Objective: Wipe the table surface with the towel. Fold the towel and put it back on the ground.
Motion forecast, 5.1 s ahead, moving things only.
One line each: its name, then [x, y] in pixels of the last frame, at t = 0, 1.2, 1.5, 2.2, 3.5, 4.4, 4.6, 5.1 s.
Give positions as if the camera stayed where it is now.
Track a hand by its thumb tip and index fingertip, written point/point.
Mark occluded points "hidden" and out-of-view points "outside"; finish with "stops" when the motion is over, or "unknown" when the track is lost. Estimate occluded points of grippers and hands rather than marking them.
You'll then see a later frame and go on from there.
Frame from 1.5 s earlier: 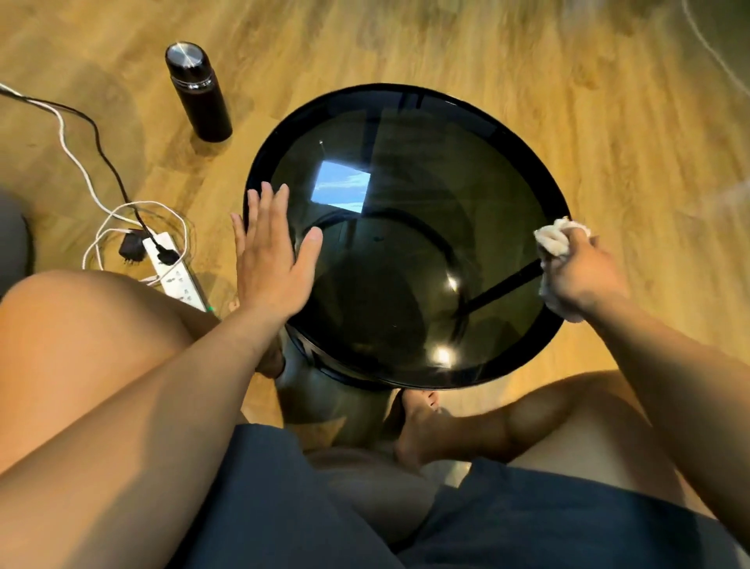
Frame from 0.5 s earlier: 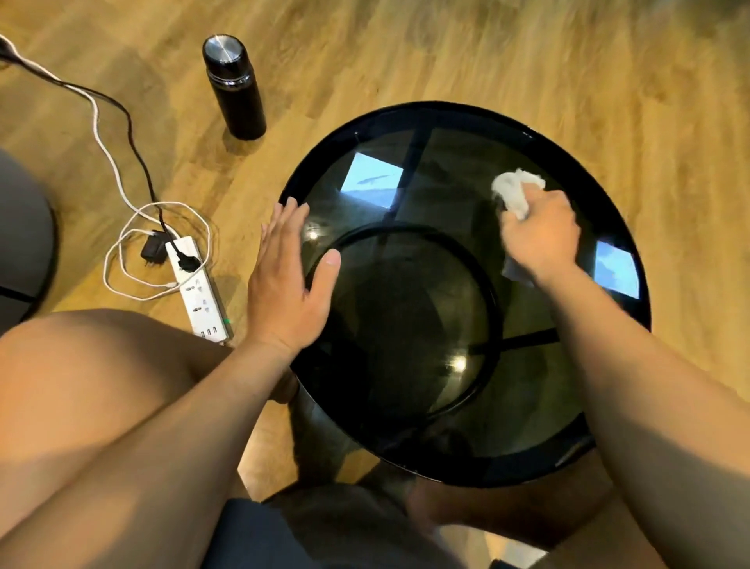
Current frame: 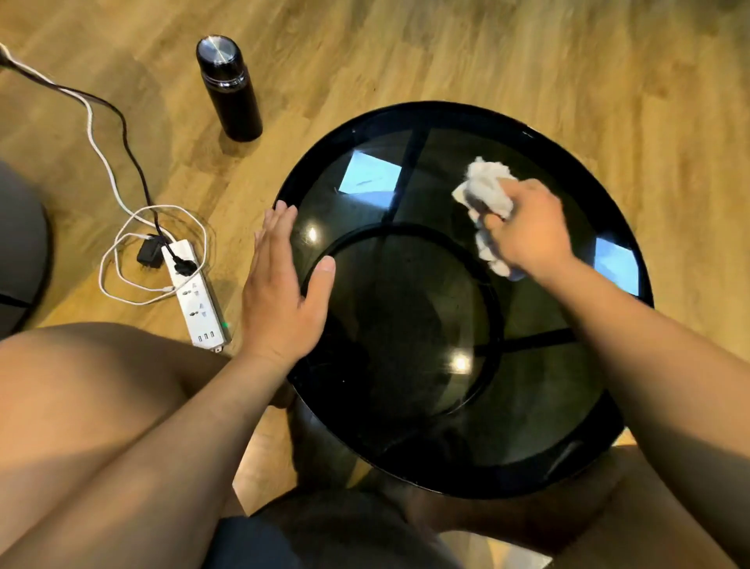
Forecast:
small white towel with purple tag: [487, 205] [451, 116] [485, 125] [500, 152] [430, 294] [601, 386] [446, 435] [440, 335]
left hand: [323, 256]/[291, 209] [328, 260]/[296, 210] [327, 256]/[292, 210] [325, 258]/[288, 215] [326, 259]/[306, 221] [371, 325]/[351, 270] [370, 326]/[354, 270] [437, 356]/[409, 319]
right hand: [500, 215]/[496, 209] [461, 110]/[462, 102] [477, 115]/[481, 118] [515, 163]/[525, 146] [426, 320]/[435, 300] [572, 405]/[603, 371] [407, 456]/[427, 406] [429, 347]/[468, 295]

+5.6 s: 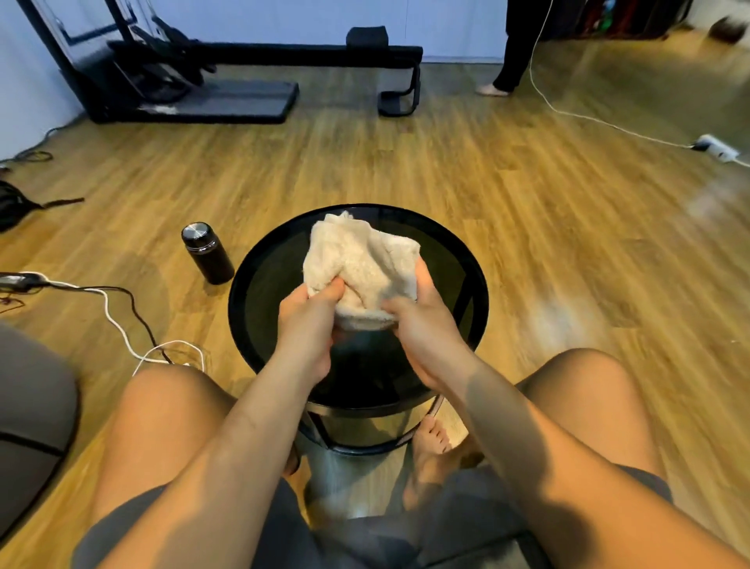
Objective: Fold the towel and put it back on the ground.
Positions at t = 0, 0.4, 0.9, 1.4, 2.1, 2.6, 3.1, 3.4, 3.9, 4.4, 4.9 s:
small white towel with purple tag: [359, 270] [347, 294] [319, 295] [315, 274] [335, 278] [400, 300] [416, 314] [375, 322] [316, 322] [199, 211] [222, 335]
left hand: [342, 283]/[339, 275] [309, 286]/[314, 270] [248, 262]/[263, 247] [265, 256]/[242, 226] [319, 248]/[305, 230] [387, 297]/[394, 331] [340, 294]/[348, 312] [328, 284]/[358, 289] [271, 304]/[277, 302] [234, 304]/[212, 312] [252, 361]/[257, 361]
right hand: [378, 300]/[393, 246] [401, 330]/[398, 297] [413, 343]/[413, 301] [396, 297]/[407, 274] [344, 333]/[370, 231] [398, 271]/[394, 261] [412, 284]/[394, 287] [363, 311]/[373, 283] [309, 304]/[311, 309] [210, 223]/[205, 231] [231, 354]/[244, 356]

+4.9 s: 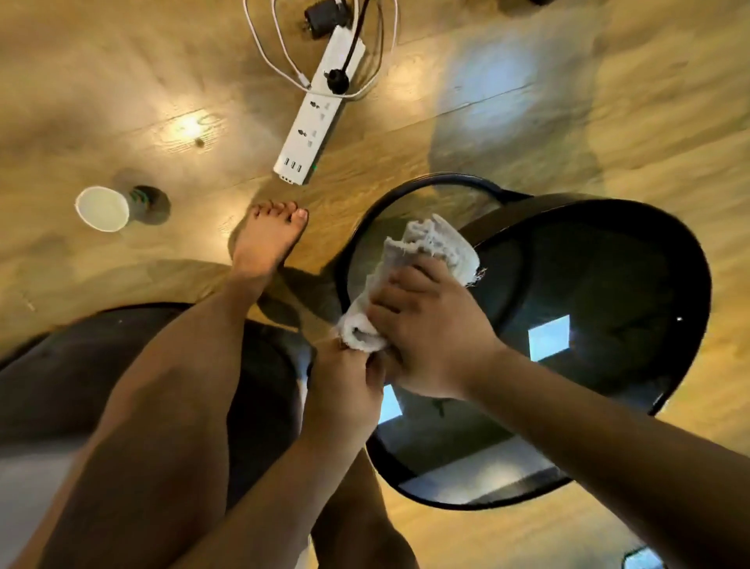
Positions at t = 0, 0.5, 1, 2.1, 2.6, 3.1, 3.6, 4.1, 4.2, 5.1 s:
small white towel with purple tag: [408, 272] [600, 181] [664, 183] [686, 382] [732, 263] [713, 384] [637, 443] [706, 372] [678, 393] [575, 502]
left hand: [380, 348]/[384, 345] [420, 267]/[424, 206] [573, 198]/[560, 169] [584, 199]/[554, 220] [577, 200]/[544, 218] [584, 311]/[625, 247] [552, 409]/[650, 385] [547, 407]/[641, 384] [548, 408]/[640, 386] [506, 432]/[575, 420]
right hand: [377, 358]/[384, 334] [538, 192]/[550, 210] [643, 191]/[637, 213] [714, 355]/[674, 365] [735, 269]/[704, 284] [734, 355]/[697, 365] [664, 425]/[627, 437] [691, 385]/[689, 370] [664, 406]/[669, 392] [569, 498]/[560, 478]

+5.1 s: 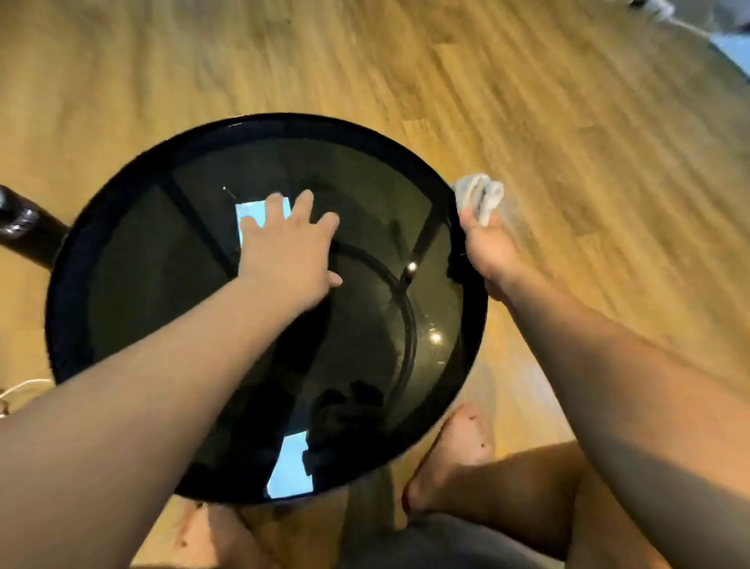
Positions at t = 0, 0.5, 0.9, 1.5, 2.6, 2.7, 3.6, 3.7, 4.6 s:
small white towel with purple tag: [479, 202] [481, 356] [497, 325] [230, 559] [225, 475] [292, 467] outside outside outside
left hand: [346, 299]/[331, 225] [359, 389]/[340, 291] [359, 385]/[340, 291] [245, 525]/[260, 477] outside/[69, 467] [3, 501]/[99, 470] outside outside outside
right hand: [464, 212]/[464, 217] [462, 354]/[469, 350] [477, 333]/[478, 333] [188, 551]/[182, 522] [282, 543]/[295, 510] [353, 555]/[372, 506] outside/[339, 460] outside/[314, 468] outside/[26, 452]

